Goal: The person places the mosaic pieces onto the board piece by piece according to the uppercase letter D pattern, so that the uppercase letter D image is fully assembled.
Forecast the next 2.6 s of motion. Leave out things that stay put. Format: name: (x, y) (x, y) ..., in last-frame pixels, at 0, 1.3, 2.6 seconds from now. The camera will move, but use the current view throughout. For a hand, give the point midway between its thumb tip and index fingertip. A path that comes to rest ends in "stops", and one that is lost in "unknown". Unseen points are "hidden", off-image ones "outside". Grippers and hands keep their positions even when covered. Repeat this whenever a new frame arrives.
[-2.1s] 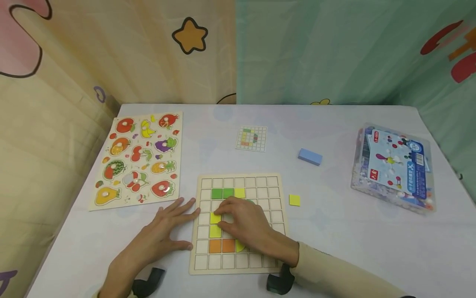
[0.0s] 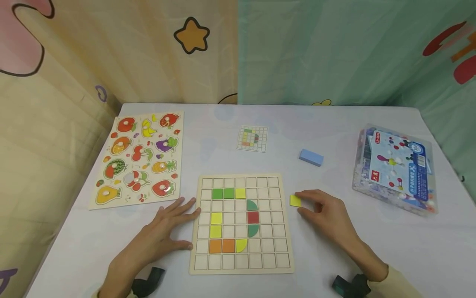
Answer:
yellow square mosaic tile: (295, 200) (275, 197) hidden
right hand: (298, 204) (277, 200) unknown

